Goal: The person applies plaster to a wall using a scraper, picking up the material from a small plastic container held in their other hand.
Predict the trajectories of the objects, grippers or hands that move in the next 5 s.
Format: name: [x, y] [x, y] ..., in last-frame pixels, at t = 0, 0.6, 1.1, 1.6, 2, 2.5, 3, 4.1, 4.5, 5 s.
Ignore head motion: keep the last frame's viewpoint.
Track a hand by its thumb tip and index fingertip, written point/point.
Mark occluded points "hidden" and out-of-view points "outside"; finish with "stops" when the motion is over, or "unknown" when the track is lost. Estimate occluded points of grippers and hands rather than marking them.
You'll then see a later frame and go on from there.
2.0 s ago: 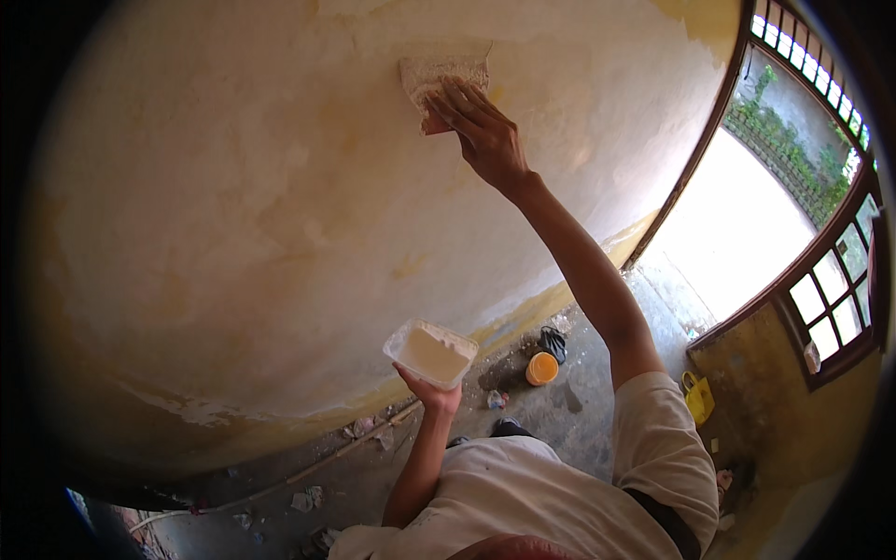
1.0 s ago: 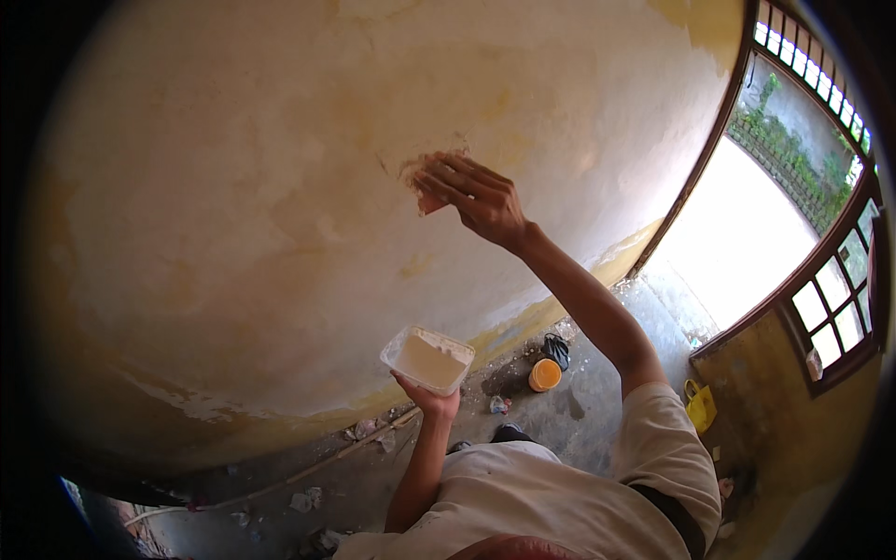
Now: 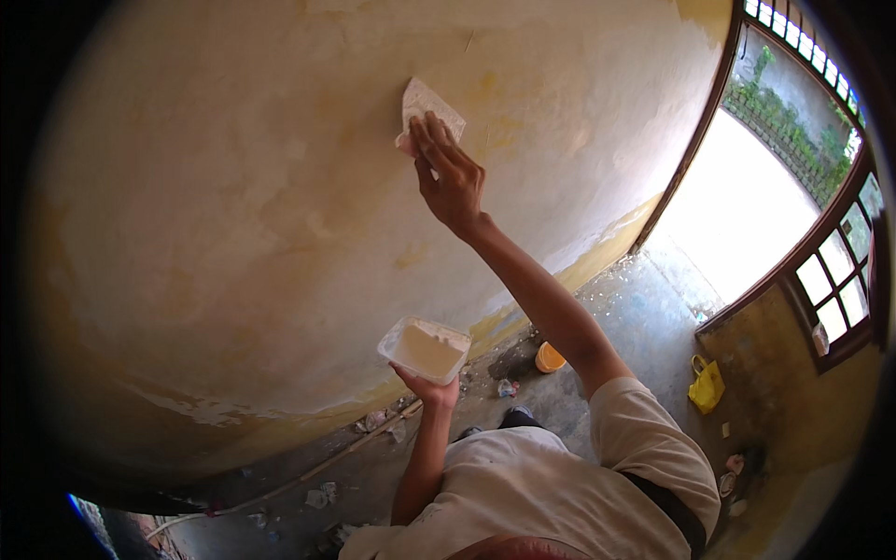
red plaster-coated scraper: [428, 113] [432, 52] [495, 86] [338, 206] [377, 74] [530, 111] [338, 193] [481, 39] [349, 240] [367, 166]
right hand: [420, 148]/[415, 118] [447, 83]/[421, 62] [501, 107]/[502, 81] [360, 233]/[326, 218] [404, 98]/[365, 84] [518, 135]/[526, 114] [343, 230]/[322, 198] [475, 69]/[473, 34] [385, 248]/[346, 250] [395, 185]/[363, 178]

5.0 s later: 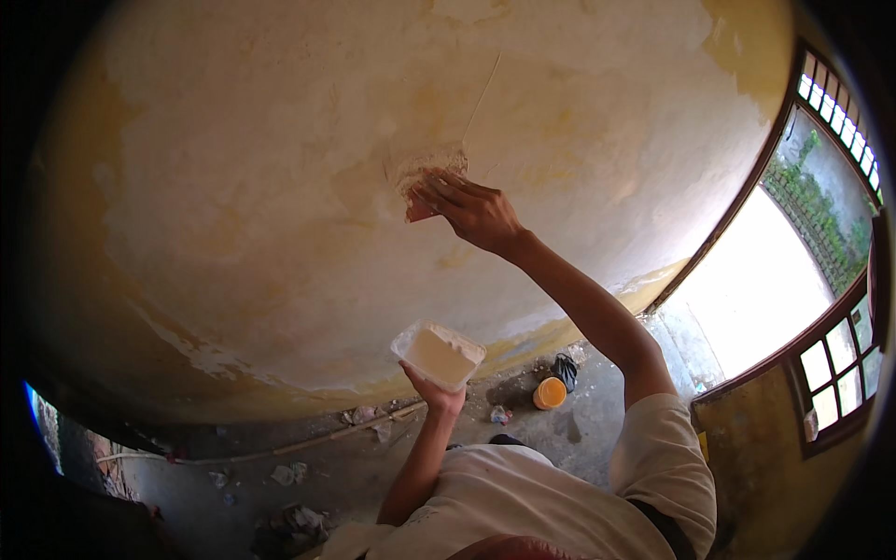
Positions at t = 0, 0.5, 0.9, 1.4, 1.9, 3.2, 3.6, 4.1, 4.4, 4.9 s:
clear plastic plaster container: [438, 356] [432, 355] [427, 358] [427, 355] [429, 356] [431, 361] [433, 360] [413, 365] [408, 363] [411, 354]
red plaster-coated scraper: [424, 178] [455, 103] [403, 172] [425, 209] [390, 196] [620, 224] [637, 191] [522, 167] [439, 219] [502, 118]
left hand: [403, 359]/[424, 336] [395, 362]/[418, 336] [392, 367]/[410, 340] [392, 363]/[412, 337] [393, 363]/[413, 338] [400, 357]/[420, 339] [402, 353]/[421, 339] [380, 365]/[396, 349] [376, 363]/[393, 344] [372, 351]/[395, 334]
right hand: [445, 201]/[418, 188] [448, 132]/[441, 104] [437, 174]/[410, 160] [452, 217]/[433, 199] [406, 215]/[381, 199] [628, 226]/[627, 222] [638, 195]/[637, 191] [508, 185]/[520, 167] [441, 242]/[443, 216] [501, 154]/[493, 128]

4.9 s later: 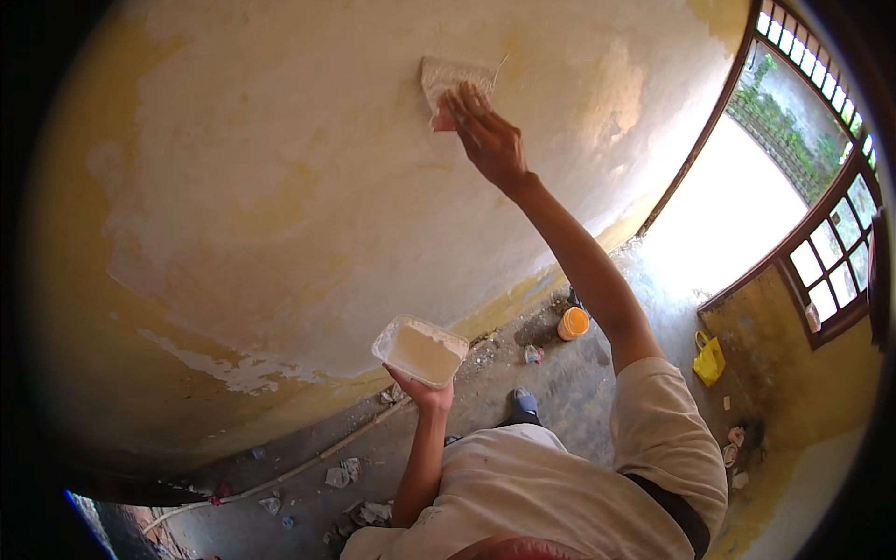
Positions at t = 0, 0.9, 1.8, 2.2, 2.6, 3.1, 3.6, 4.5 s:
clear plastic plaster container: [420, 351] [441, 337] [443, 349] [423, 359] [420, 355] [451, 325] [450, 328] [419, 361]
red plaster-coated scraper: [454, 88] [603, 186] [538, 150] [396, 269] [604, 162] [644, 128] [617, 84] [392, 244]
left hand: [381, 362]/[398, 335] [409, 340]/[427, 318] [414, 356]/[426, 334] [392, 365]/[405, 343] [390, 358]/[404, 336] [423, 326]/[438, 308] [421, 331]/[435, 311] [389, 366]/[405, 343]
right hand: [461, 128]/[446, 103] [609, 190]/[609, 186] [531, 171]/[539, 154] [421, 281]/[408, 261] [613, 170]/[612, 164] [650, 132]/[651, 130] [618, 94]/[621, 85] [418, 263]/[412, 249]

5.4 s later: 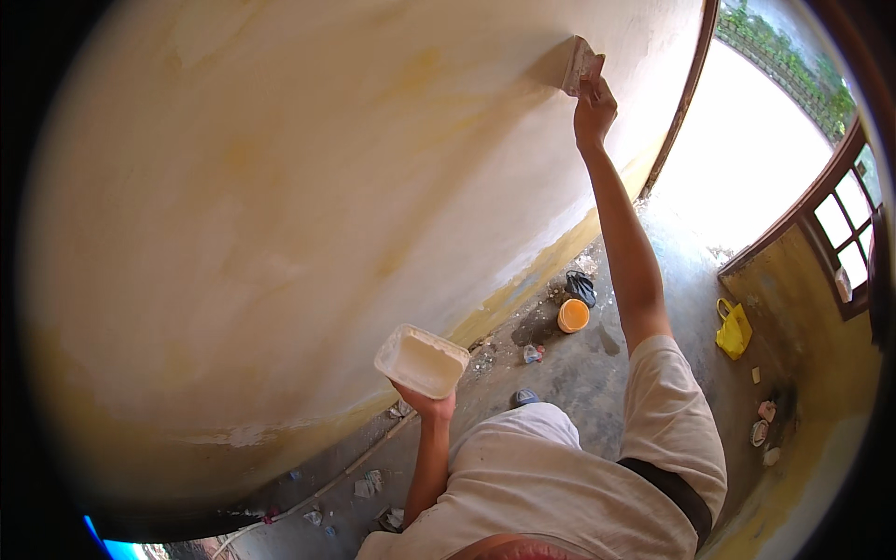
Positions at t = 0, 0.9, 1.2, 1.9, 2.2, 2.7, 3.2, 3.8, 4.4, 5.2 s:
clear plastic plaster container: [421, 361] [385, 392] [398, 378] [417, 355] [415, 361] [399, 375] [390, 389] [398, 378] [400, 384] [391, 414]
red plaster-coated scraper: [581, 67] [295, 331] [484, 141] [551, 7] outside [298, 260] [420, 305] [517, 135] [408, 71] [388, 398]
left hand: [392, 369]/[402, 346] [355, 401]/[368, 377] [369, 385]/[384, 362] [383, 363]/[397, 339] [378, 370]/[391, 345] [361, 387]/[376, 358] [353, 398]/[369, 370] [371, 384]/[383, 362] [370, 395]/[377, 371] [354, 425]/[370, 389]
right hand: [583, 79]/[583, 73] [325, 336]/[305, 326] [493, 154]/[494, 161] [548, 21]/[548, 12] [467, 9]/outside [333, 272]/[307, 255] [446, 308]/[438, 298] [532, 142]/[537, 126] [409, 102]/[412, 75] [390, 391]/[412, 392]

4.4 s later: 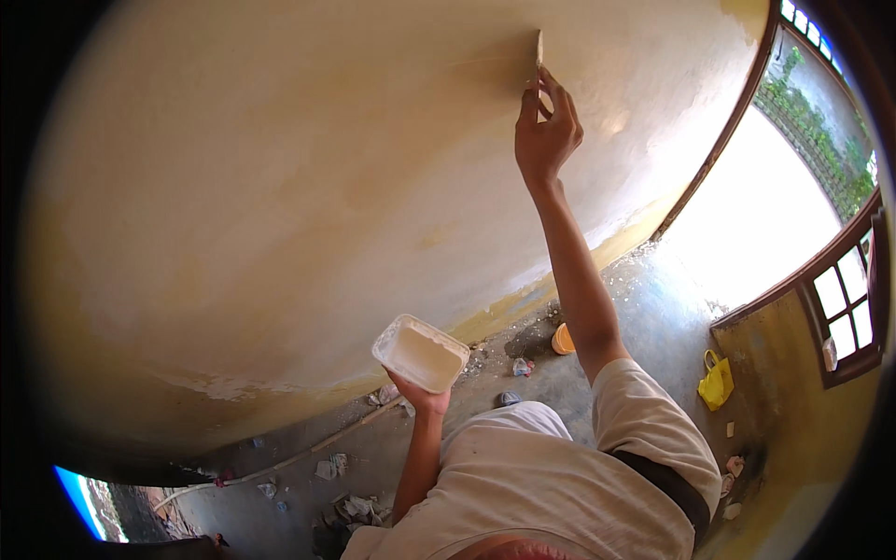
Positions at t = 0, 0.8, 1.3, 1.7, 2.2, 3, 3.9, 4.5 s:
clear plastic plaster container: [421, 354] [409, 381] [412, 384] [420, 367] [445, 364] [459, 348] stops
red plaster-coated scraper: [540, 63] [421, 357] [408, 368] [413, 372] [438, 369] [444, 366] [459, 352] [461, 354]
left hand: [388, 359]/[401, 336] [367, 385]/[392, 352] [375, 379]/[402, 354] [385, 367]/[413, 343] [411, 357]/[440, 340] [419, 363]/[446, 339] [427, 353]/[450, 330] [431, 352]/[457, 333]
right hand: [532, 87]/[542, 68] [428, 349]/[447, 356] [414, 374]/[422, 372] [425, 362]/[434, 362] [447, 363]/[459, 365] [450, 369]/[458, 374] [470, 354]/[477, 359] [466, 361]/[475, 363]

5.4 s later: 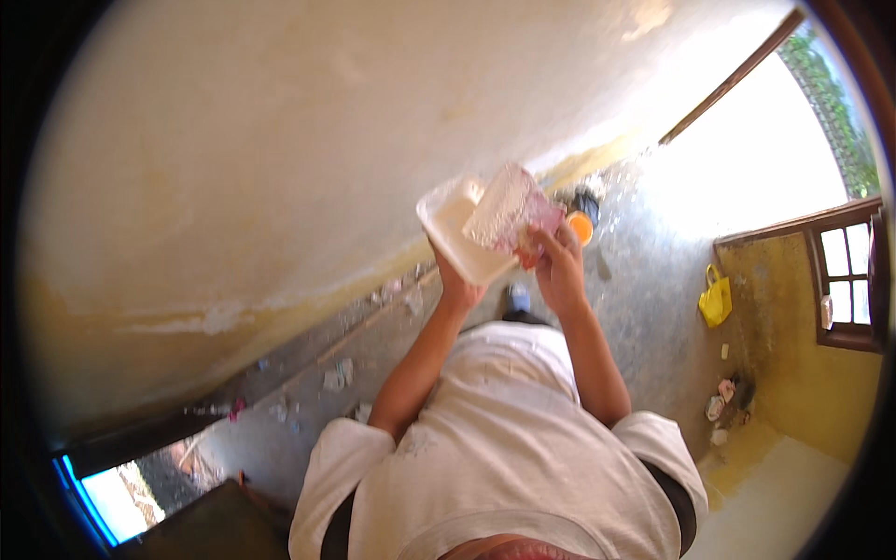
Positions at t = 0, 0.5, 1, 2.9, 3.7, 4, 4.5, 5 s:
clear plastic plaster container: [463, 230] [479, 189] [476, 195] [546, 155] [525, 209] [528, 225] [537, 209] [568, 146]
red plaster-coated scraper: [512, 213] hidden outside hidden [558, 204] [538, 223] [568, 200] [692, 53]
left hand: [458, 230]/[463, 200] [428, 185]/[462, 158] [422, 192]/[456, 159] [498, 140]/[532, 119] [477, 190]/[519, 168] [478, 202]/[528, 186] [494, 181]/[546, 165] [530, 134]/[559, 118]

